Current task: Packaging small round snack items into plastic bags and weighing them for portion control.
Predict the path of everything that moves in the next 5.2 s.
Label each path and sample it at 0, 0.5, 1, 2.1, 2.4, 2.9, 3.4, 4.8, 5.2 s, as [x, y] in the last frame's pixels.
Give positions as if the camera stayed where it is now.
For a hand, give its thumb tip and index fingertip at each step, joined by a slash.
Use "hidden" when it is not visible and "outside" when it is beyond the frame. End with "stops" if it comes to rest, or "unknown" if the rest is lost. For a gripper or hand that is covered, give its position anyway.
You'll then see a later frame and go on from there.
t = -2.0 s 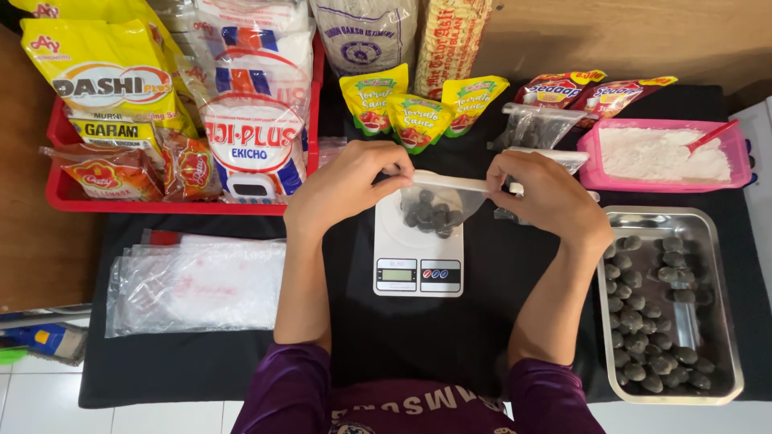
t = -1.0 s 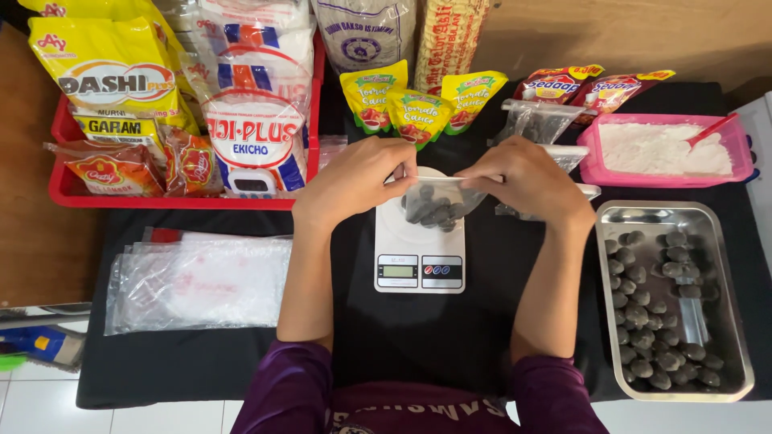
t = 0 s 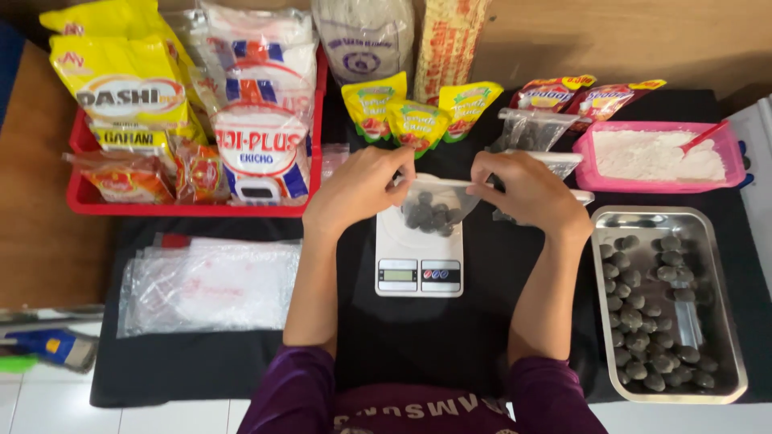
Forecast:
left hand: [402, 187]/[405, 180] [412, 182]/[410, 180] [415, 174]/[414, 167] [414, 179]/[413, 176] [415, 181]/[413, 180] [412, 185]/[405, 185] [410, 185]/[405, 188] [409, 199]/[408, 188] [409, 198]/[407, 195]
right hand: [470, 188]/[472, 184] [477, 192]/[483, 186] [484, 194]/[483, 188] [476, 191]/[476, 189] [453, 195]/[455, 186] [439, 184]/[439, 194] [478, 187]/[472, 189] [476, 202]/[477, 187] [476, 199]/[477, 194]

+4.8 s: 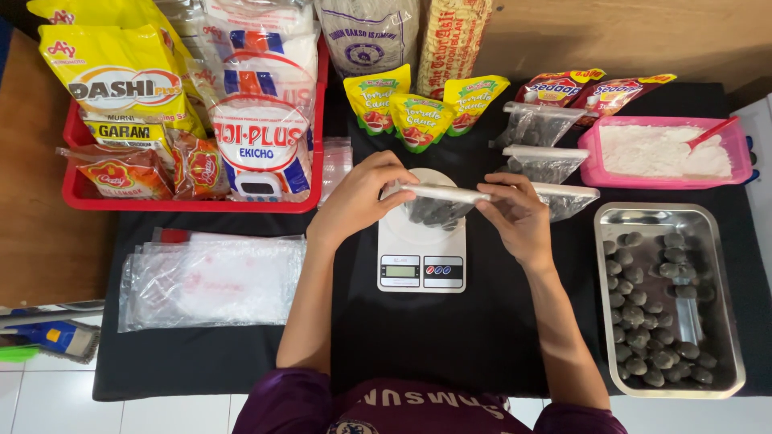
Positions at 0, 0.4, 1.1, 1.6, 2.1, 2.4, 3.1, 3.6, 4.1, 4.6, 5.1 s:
left hand: [412, 197]/[411, 186] [412, 196]/[411, 194] [418, 205]/[411, 194] [415, 200]/[407, 199] [409, 201]/[409, 198] [404, 201]/[405, 200] [410, 195]/[399, 182] [408, 195]/[415, 188] [423, 203]/[423, 190] [431, 191]/[424, 201] [419, 191]/[422, 202]
right hand: [480, 199]/[481, 184] [480, 197]/[480, 192] [425, 188]/[425, 192] [467, 193]/[468, 199] [478, 205]/[475, 202] [477, 206]/[480, 202] [475, 213]/[482, 203] [475, 209]/[476, 201] [480, 206]/[480, 203] [479, 206]/[478, 203] [437, 202]/[436, 201]

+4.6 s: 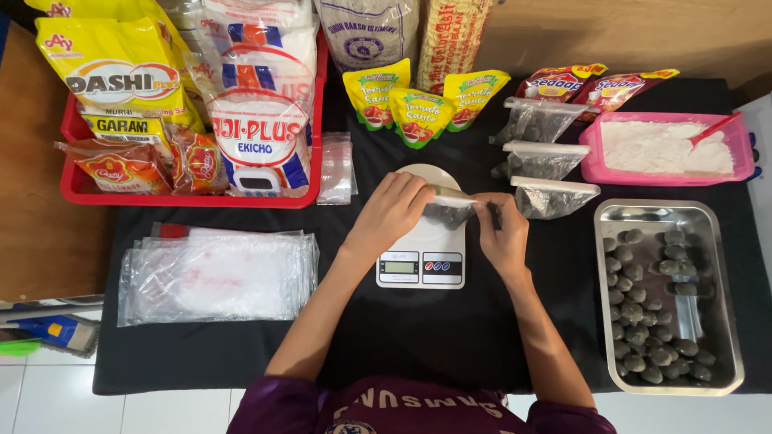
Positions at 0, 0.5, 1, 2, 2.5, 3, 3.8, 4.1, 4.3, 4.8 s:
clear zip bag of dark round snacks: [448, 209] [435, 212] [440, 205] [426, 215] [418, 206] [417, 223] [448, 245] [496, 260] [529, 251] [539, 228]
left hand: [431, 188]/[424, 199] [418, 188]/[422, 199] [408, 184]/[417, 196] [414, 193]/[421, 188] [419, 239]/[403, 216] [399, 214]/[396, 209] [436, 229]/[436, 233] [434, 244]/[434, 236] [409, 245]/[405, 235] [378, 234]/[380, 233]
right hand: [479, 203]/[479, 200] [437, 199]/[436, 198] [468, 194]/[459, 193] [422, 260]/[413, 259] [411, 221]/[402, 225] [419, 208]/[420, 204] [461, 232]/[461, 236] [512, 242]/[509, 245] [553, 236]/[547, 234] [571, 205]/[565, 206]

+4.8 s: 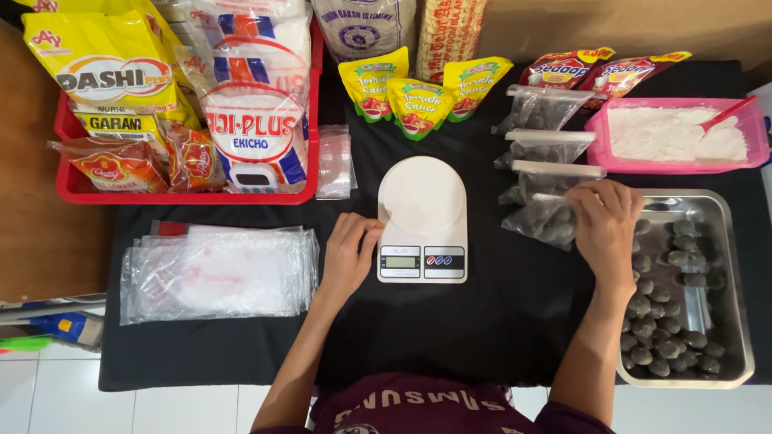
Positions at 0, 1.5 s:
left hand: [376, 230]/[379, 229] [390, 229]/[386, 196]
right hand: [575, 196]/[569, 198] [449, 240]/[453, 207]

